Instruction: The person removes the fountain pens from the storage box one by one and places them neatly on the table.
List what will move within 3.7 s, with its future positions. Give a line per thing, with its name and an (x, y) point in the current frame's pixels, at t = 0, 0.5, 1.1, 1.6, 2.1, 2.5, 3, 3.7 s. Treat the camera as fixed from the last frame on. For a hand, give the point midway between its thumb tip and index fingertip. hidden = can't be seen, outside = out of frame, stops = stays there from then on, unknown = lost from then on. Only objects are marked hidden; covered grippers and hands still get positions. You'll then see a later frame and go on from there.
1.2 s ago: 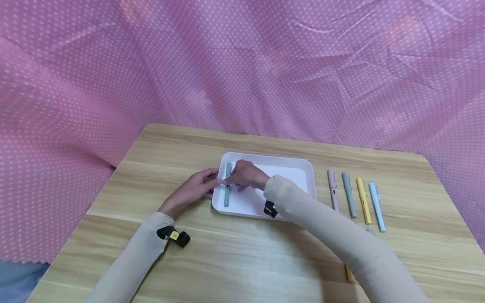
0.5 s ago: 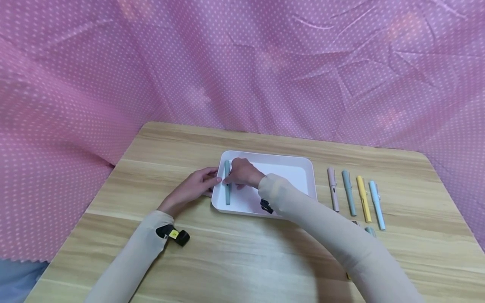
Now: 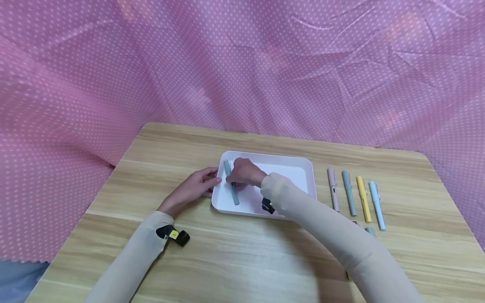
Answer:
light teal fountain pen: (231, 183) (238, 180) (259, 168) (299, 175) (346, 183) (380, 204) (405, 247) (405, 271)
right hand: (228, 179) (232, 179) (253, 169) (293, 176) (340, 182) (373, 204) (403, 244) (401, 265)

